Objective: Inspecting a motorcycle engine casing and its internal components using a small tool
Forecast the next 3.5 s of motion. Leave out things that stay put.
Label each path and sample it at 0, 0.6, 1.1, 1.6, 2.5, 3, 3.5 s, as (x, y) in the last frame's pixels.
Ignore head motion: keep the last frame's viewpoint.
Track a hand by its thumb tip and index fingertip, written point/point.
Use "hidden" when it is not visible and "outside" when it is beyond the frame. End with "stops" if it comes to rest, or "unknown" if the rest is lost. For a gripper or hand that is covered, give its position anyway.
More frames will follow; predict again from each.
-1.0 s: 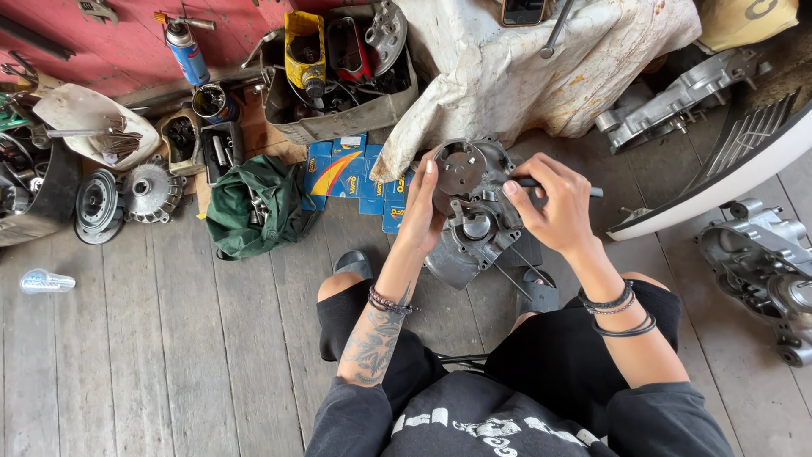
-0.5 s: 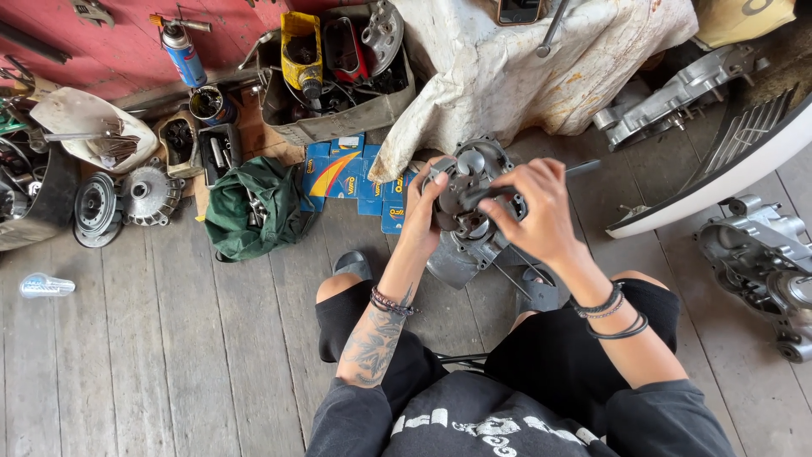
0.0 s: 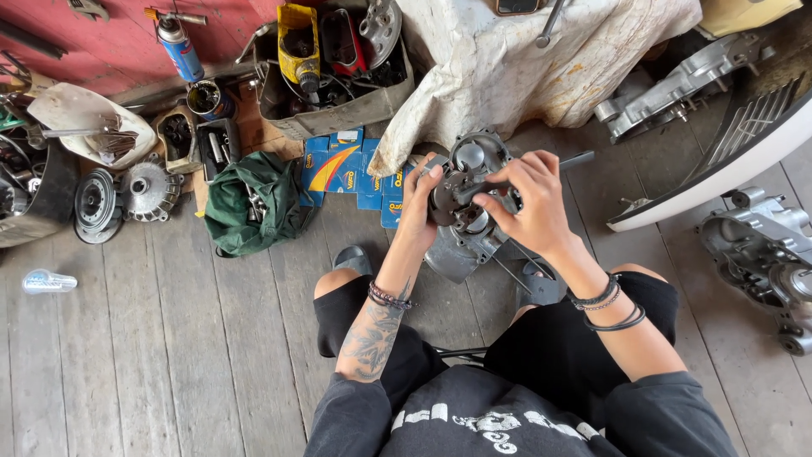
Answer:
round metal crankshaft with connecting rod: (447, 189) (442, 188) (452, 204) (452, 203) (443, 186) (437, 189) (432, 181)
thin dark metal hand tool: (543, 170) (544, 166) (541, 166) (558, 156) (499, 252) (481, 252) hidden
left hand: (436, 167)/(432, 161) (429, 169)/(439, 164) (461, 167)/(455, 166) (468, 172)/(460, 183) (441, 169)/(440, 180) (432, 172)/(435, 180) (399, 154)/(437, 153)
right hand: (474, 197)/(490, 183) (474, 195)/(491, 180) (467, 216)/(480, 198) (475, 208)/(489, 188) (476, 197)/(475, 214) (462, 214)/(468, 235) (506, 199)/(492, 214)

